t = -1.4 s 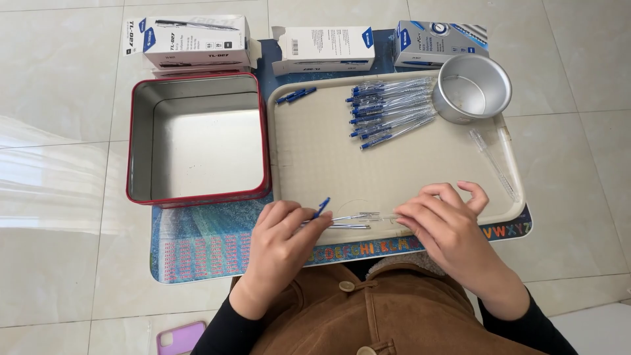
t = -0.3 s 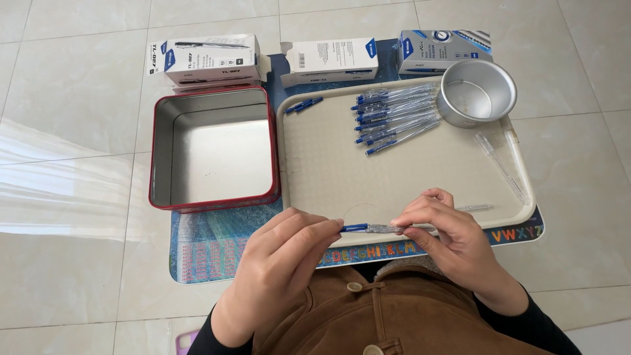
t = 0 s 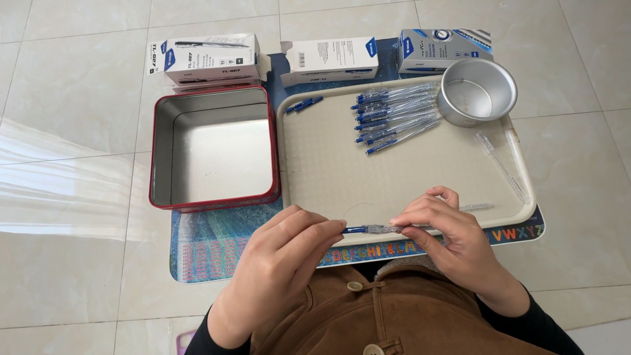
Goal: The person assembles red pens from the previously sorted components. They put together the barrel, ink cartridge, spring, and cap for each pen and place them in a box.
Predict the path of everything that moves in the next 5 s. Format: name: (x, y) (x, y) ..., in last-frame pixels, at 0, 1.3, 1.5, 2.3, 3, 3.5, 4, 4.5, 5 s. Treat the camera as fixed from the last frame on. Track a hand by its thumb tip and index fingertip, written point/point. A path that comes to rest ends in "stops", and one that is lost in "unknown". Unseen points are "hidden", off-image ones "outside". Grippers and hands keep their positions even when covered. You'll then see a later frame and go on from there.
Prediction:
clear pen barrel: (402, 229) (388, 223) (395, 214) (403, 229) hidden hidden hidden hidden hidden
blue pen clicker cap: (357, 229) (368, 211) (374, 210) hidden hidden hidden hidden hidden hidden
clear pen barrel: (465, 208) (465, 208) (465, 208) (465, 208) (465, 208) (465, 208) (444, 210) (426, 200) (428, 208)
thin ink cartridge: (355, 228) (355, 228) (355, 228) (355, 228) (355, 228) (355, 228) (340, 227) (344, 211) (350, 210)
left hand: (334, 235)/(341, 225) (353, 222)/(354, 212) (362, 222)/(358, 221) (400, 233)/(398, 226) (367, 114)/(373, 125) (365, 193)/(353, 194) (314, 228)/(308, 229) (311, 211)/(307, 219) (317, 208)/(315, 215)
right hand: (403, 231)/(393, 227) (394, 230)/(384, 223) (401, 221)/(386, 212) (400, 233)/(385, 233) (503, 167)/(509, 156) (515, 179)/(513, 173) (460, 210)/(459, 212) (448, 208)/(449, 207) (447, 214)/(446, 215)

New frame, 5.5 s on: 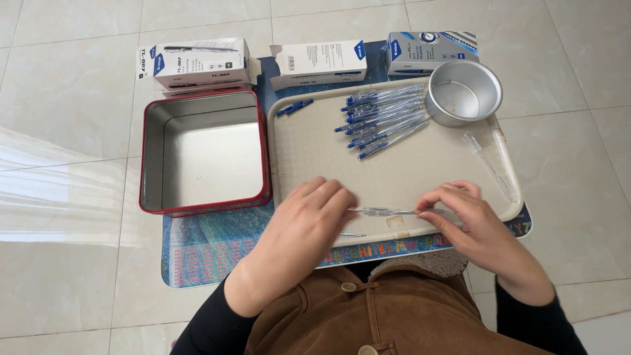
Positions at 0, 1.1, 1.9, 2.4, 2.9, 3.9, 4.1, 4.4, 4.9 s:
clear pen barrel: (401, 212) (451, 190) (443, 192) (433, 189) (420, 197) (401, 202) (398, 202) (401, 197) (405, 195)
thin ink cartridge: (377, 211) (390, 194) (392, 196) (406, 191) (406, 199) (395, 203) (393, 203) (398, 197) (403, 197)
blue pen clicker cap: (300, 106) hidden (341, 177) (361, 228) (350, 197) (348, 202) (346, 201) (352, 195) (371, 190)
left hand: (360, 214)/(351, 210) (306, 120)/(307, 113) (334, 171)/(344, 162) (394, 247)/(364, 178) (329, 197)/(340, 199) (346, 202)/(349, 205) (349, 197)/(353, 188) (335, 187)/(341, 173) (357, 196)/(358, 194)
right hand: (422, 216)/(418, 213) (431, 209)/(438, 196) (431, 207)/(442, 193) (428, 206)/(440, 193) (435, 205)/(433, 193) (425, 208)/(420, 196) (418, 210)/(412, 199) (423, 204)/(418, 194) (424, 205)/(420, 196)

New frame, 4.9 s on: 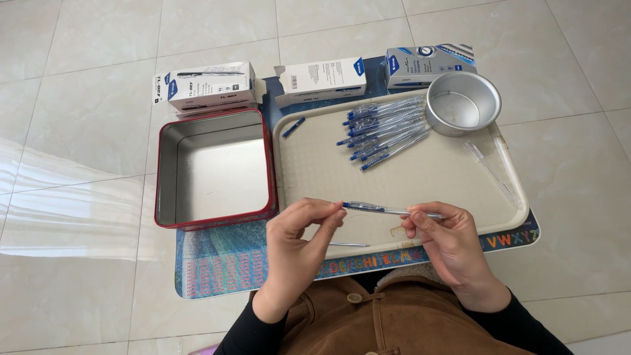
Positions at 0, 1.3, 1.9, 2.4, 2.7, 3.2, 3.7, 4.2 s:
clear pen barrel: (394, 210) (402, 206) (391, 229) (408, 223) (410, 230) hidden hidden hidden
thin ink cartridge: (396, 211) (404, 206) (393, 229) (410, 223) (412, 230) hidden hidden hidden
blue pen clicker cap: (359, 206) (370, 204) (348, 227) (381, 225) hidden hidden hidden hidden
left hand: (342, 213)/(343, 211) (356, 220)/(355, 213) (368, 232)/(366, 235) (378, 192)/(387, 183) (388, 238)/(385, 229) (355, 175)/(367, 180) (433, 91)/(444, 78) (442, 88)/(448, 80)
right hand: (415, 219)/(411, 210) (424, 211)/(418, 204) (402, 236)/(404, 227) (424, 198)/(425, 186) (427, 187)/(425, 183) (479, 168)/(493, 154) (462, 142)/(466, 118) (513, 139)/(518, 128)

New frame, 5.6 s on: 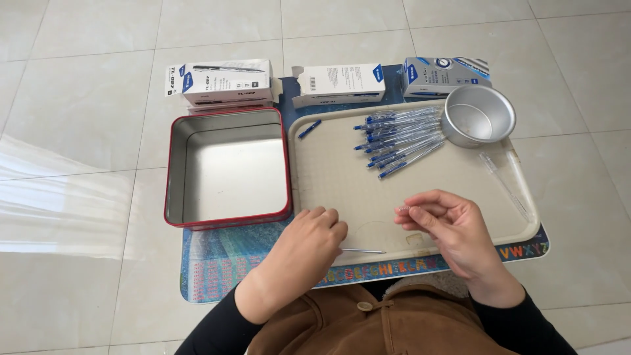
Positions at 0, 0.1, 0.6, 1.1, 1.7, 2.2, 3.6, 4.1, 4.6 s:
clear pen barrel: (504, 183) (504, 183) (504, 183) (504, 183) (490, 184) (421, 216) (425, 203) (408, 201) (394, 215)
thin ink cartridge: (355, 250) (355, 249) (352, 224) (362, 230) (349, 240) (352, 226) hidden (402, 205) (392, 219)
small metal spring: (402, 208) (400, 214) (393, 218) (390, 222) (374, 231) (376, 219) hidden hidden hidden
blue pen clicker cap: (310, 129) (310, 129) (310, 129) (310, 129) (310, 129) (310, 129) (293, 127) (324, 151) (353, 194)
left hand: (339, 253)/(332, 246) (338, 253)/(332, 249) (311, 238)/(330, 212) (311, 250)/(340, 227) (330, 246)/(334, 238) (312, 224)/(330, 220) (299, 147)/(292, 132) (309, 162)/(314, 158) (334, 187)/(338, 194)
right hand: (412, 212)/(405, 205) (410, 217)/(402, 211) (402, 220)/(396, 215) (397, 225)/(393, 220) (483, 187)/(498, 178) (428, 222)/(419, 217) (428, 215)/(416, 202) (414, 215)/(397, 202) (393, 222)/(377, 211)

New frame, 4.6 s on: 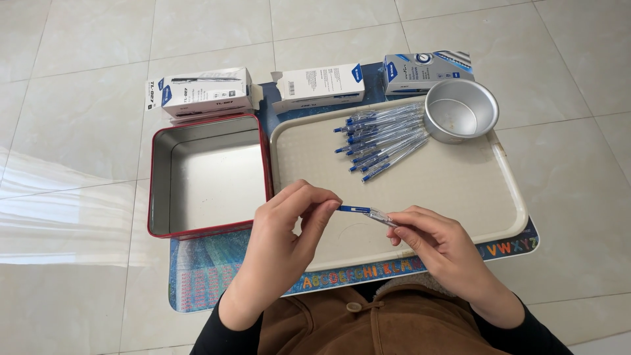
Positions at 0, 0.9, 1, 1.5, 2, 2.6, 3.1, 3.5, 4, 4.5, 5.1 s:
blue pen clicker cap: (353, 209) (358, 222) (368, 225) (373, 213) (372, 222) (371, 218) (366, 220) (361, 221) (373, 215) (369, 228) hidden
left hand: (332, 203)/(337, 210) (344, 215)/(344, 218) (355, 216)/(354, 222) (359, 224)/(361, 215) (355, 219)/(352, 224) (356, 216)/(350, 224) (381, 231)/(365, 203) (379, 230)/(362, 202) (376, 233)/(366, 199) (384, 235)/(381, 224) (371, 141)/(357, 121)
right hand: (398, 232)/(381, 221) (392, 238)/(373, 225) (390, 236)/(372, 226) (399, 234)/(380, 218) (397, 239)/(377, 222) (397, 235)/(378, 217) (390, 236)/(375, 216) (391, 235)/(375, 215) (394, 230)/(384, 209) (395, 230)/(387, 210) (427, 200)/(427, 179)

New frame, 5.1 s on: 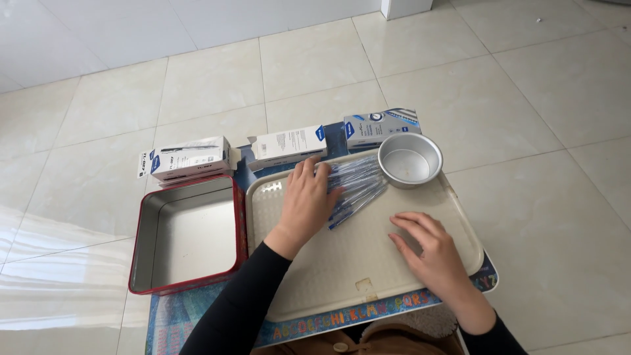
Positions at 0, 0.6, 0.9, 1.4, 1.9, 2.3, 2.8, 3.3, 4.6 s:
white cardboard pen box with barcode: (288, 146) (288, 146) (288, 146) (267, 144) (273, 129) (435, 234) (421, 241) (417, 249) (415, 250)
assembled blue pen: hidden hidden hidden hidden hidden (347, 198) (380, 277) (423, 262) hidden
assembled blue pen: hidden hidden (369, 216) (369, 216) (369, 216) (369, 216) (369, 216) (386, 231) hidden
left hand: (341, 188)/(327, 173) (361, 210)/(348, 161) (355, 210)/(334, 158) (334, 210)/(329, 181) (339, 213)/(334, 195) (323, 209)/(328, 194) (352, 311)/(351, 296) (362, 248)/(356, 251) (397, 302)/(407, 285)
right hand: (392, 238)/(390, 219) (391, 237)/(387, 223) (385, 239)/(381, 226) (289, 157)/(272, 132) (300, 154)/(267, 94) (427, 253)/(462, 203) (418, 253)/(438, 218) (427, 257)/(440, 225) (418, 268)/(440, 244)

